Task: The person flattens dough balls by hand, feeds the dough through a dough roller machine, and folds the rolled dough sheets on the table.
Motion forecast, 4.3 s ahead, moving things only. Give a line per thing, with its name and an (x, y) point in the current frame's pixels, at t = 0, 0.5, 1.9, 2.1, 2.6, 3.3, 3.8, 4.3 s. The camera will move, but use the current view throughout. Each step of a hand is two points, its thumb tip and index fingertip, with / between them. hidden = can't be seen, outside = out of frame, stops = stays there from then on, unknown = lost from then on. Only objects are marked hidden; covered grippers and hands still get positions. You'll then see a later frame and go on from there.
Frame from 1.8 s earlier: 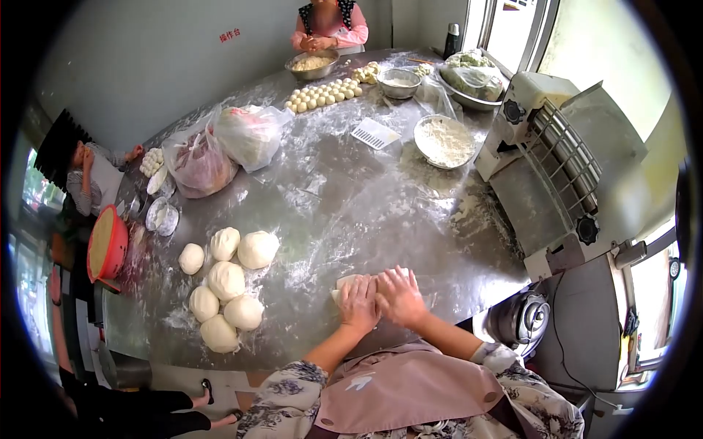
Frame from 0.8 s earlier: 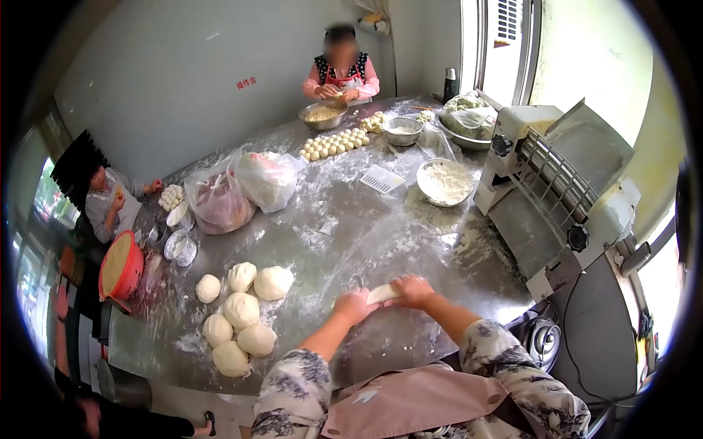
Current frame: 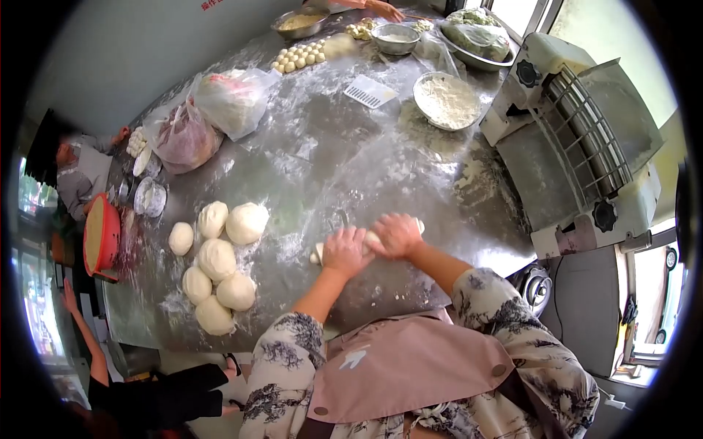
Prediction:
long dough log: (369, 239) (370, 236) (363, 255) (371, 252) (374, 252) (375, 252) (379, 252) (374, 276)
left hand: (376, 251)/(363, 230) (358, 254)/(341, 237) (403, 259)/(390, 234) (404, 260)/(385, 247) (401, 262)/(389, 238) (398, 263)/(390, 234) (394, 262)/(384, 232) (365, 288)/(349, 266)
right hand: (371, 246)/(378, 229) (386, 252)/(393, 224) (396, 274)/(399, 232) (408, 267)/(409, 240) (399, 272)/(400, 235) (406, 274)/(406, 239) (408, 259)/(407, 232) (387, 286)/(389, 259)

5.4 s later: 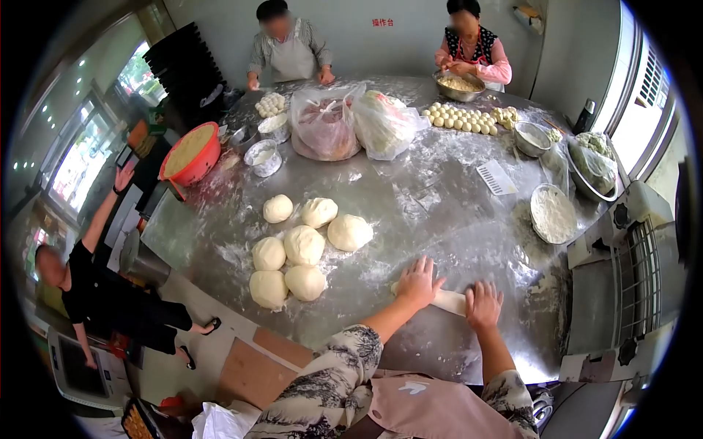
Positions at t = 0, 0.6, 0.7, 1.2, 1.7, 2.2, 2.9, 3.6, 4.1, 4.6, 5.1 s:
long dough log: (445, 299) (450, 296) (445, 302) (424, 311) (432, 309) (431, 309) (431, 309) (423, 313) (456, 290) (512, 160) (512, 160)
white plastic dough scraper: (497, 178) (497, 178) (497, 178) (497, 178) (497, 178) (498, 175) (424, 178) (366, 182) stops
left hand: (444, 282)/(432, 259) (440, 294)/(424, 285) (432, 297)/(414, 289) (454, 330)/(461, 300) (454, 324)/(453, 305) (430, 276)/(408, 235) (429, 274)/(407, 236) (401, 319)/(412, 290) (456, 248)/(462, 239) (466, 210)/(475, 190) (386, 295)/(374, 271)
right hand: (469, 295)/(480, 281) (461, 303)/(475, 296) (459, 308)/(472, 300) (449, 345)/(461, 306) (465, 326)/(468, 306) (478, 197)/(487, 171) (416, 182)/(413, 169) (450, 326)/(451, 300) (475, 292)/(472, 298) (493, 206)/(511, 197) (400, 239)/(408, 220)

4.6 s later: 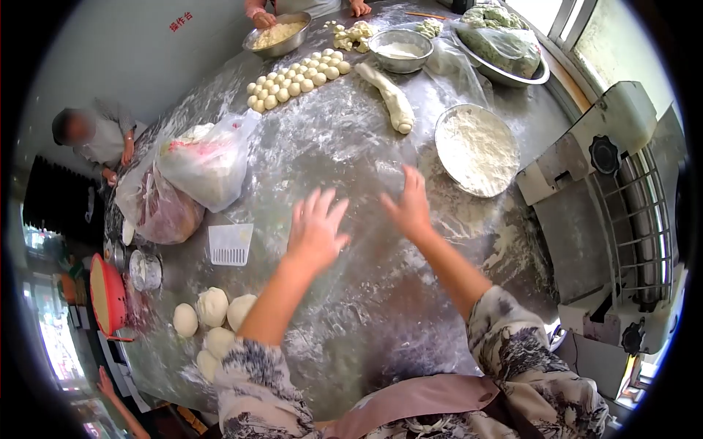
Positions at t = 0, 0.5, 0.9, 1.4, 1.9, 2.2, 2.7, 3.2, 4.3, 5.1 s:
large piece of dough: (242, 311) (242, 311) (248, 320) (314, 366) (321, 370) (320, 377) (384, 362) (382, 345) (383, 340) (388, 333)
left hand: (345, 237)/(343, 202) (319, 374)/(291, 360) (309, 405)/(284, 393) (288, 357)/(262, 348) (340, 372)/(305, 349) (330, 381)/(304, 375) (382, 362)/(362, 351) (386, 355)/(371, 331) (391, 380)/(381, 369) (399, 362)/(361, 338)
right hand: (384, 196)/(405, 167) (288, 324)/(282, 298) (231, 342)/(225, 311) (320, 378)/(317, 351) (432, 275)/(451, 247) (390, 386)/(371, 367) (374, 381)/(367, 356) (365, 354)/(369, 325) (404, 375)/(394, 373) (395, 348)/(412, 330)

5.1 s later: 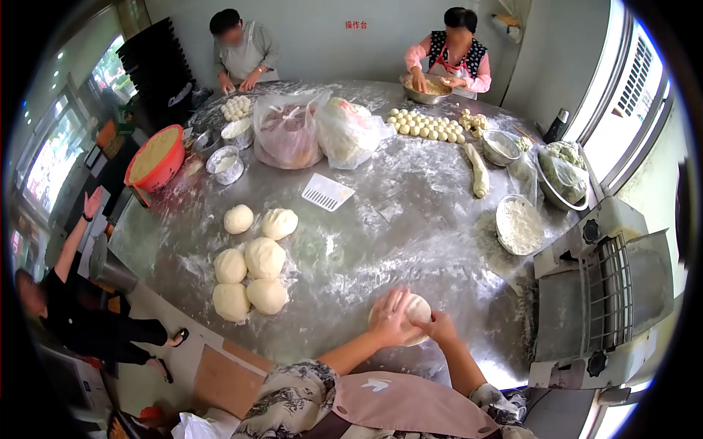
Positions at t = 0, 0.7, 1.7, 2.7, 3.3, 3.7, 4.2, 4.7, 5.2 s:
large piece of dough: (404, 318) (438, 304) (634, 286) (620, 291) (596, 305) (577, 310) (565, 306) (552, 310) (520, 312)
left hand: (418, 325)/(406, 290) (382, 338)/(376, 312) (397, 339)/(387, 316) (567, 306)/(564, 310) (574, 302)/(581, 306) (559, 313)/(558, 301) (538, 292)/(549, 290) (510, 289)/(518, 290) (480, 285)/(489, 284)
right hand: (414, 321)/(428, 318) (429, 300)/(443, 286) (650, 276)/(653, 272) (528, 354)/(529, 348) (522, 352)/(520, 346) (549, 328)/(544, 316) (579, 320)/(573, 306) (582, 318)/(578, 303) (566, 314)/(560, 297)

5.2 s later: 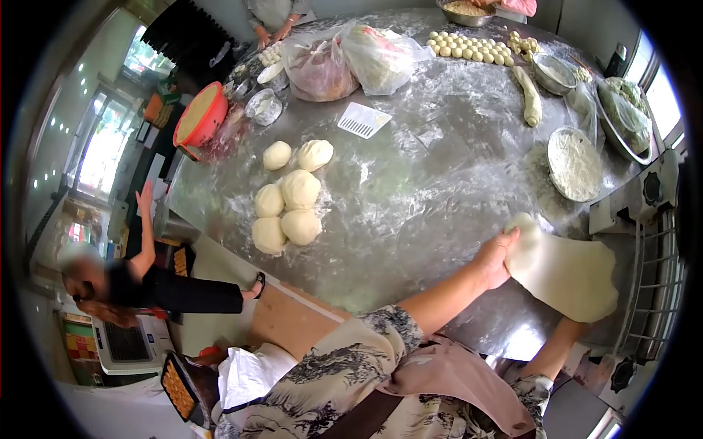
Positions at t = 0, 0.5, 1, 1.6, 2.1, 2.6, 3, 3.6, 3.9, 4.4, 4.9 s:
large piece of dough: (564, 272) (454, 263) (455, 257) (443, 253) (454, 261) (452, 266) (452, 271) (477, 180) (477, 184) (584, 176) hidden
left hand: (516, 228)/(528, 228) (380, 246)/(384, 243) (392, 244)/(388, 243) (395, 242)/(392, 242) (421, 255)/(419, 244) (429, 269)/(416, 250) (433, 266)/(425, 257) (416, 232)/(411, 223) (407, 242)/(402, 233) (416, 272)/(416, 263) (445, 302)/(445, 292)
right hand: (613, 290)/(611, 265) (528, 278)/(518, 262) (540, 276)/(532, 261) (493, 258)/(499, 248) (494, 251)/(510, 240) (446, 253)/(460, 236) (443, 259)/(454, 245) (489, 165)/(507, 166) (487, 172)/(498, 180) (598, 145)/(604, 137) unknown

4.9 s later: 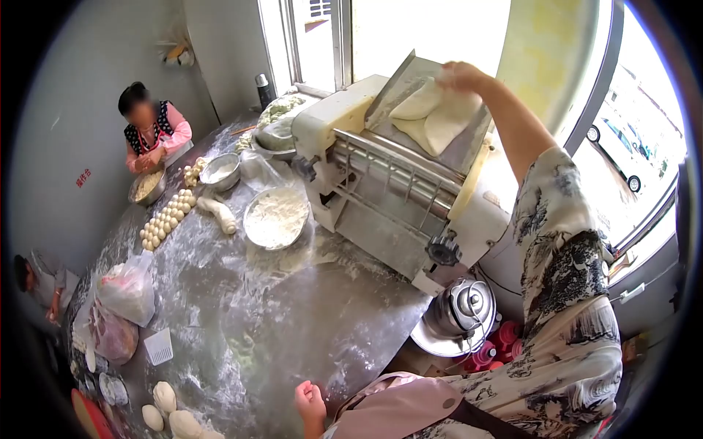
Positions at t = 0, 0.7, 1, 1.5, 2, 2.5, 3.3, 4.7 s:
large piece of dough: (435, 114) (415, 137) (415, 137) (409, 160) (390, 182) (366, 223) (343, 265) (251, 387)
left hand: (314, 387)/(307, 383) (338, 318)/(332, 311) (368, 249)/(368, 246) (367, 204)/(379, 197) (357, 221)/(372, 210) (323, 255)/(340, 242) (284, 307)/(299, 296) (241, 401)/(247, 400)
right hand: (435, 80)/(445, 64) (491, 105)/(492, 88) (536, 226)/(531, 231) (433, 309)/(430, 311) (400, 298)/(397, 301) (395, 247)/(379, 246) (393, 221)/(376, 217) (291, 336)/(292, 326)

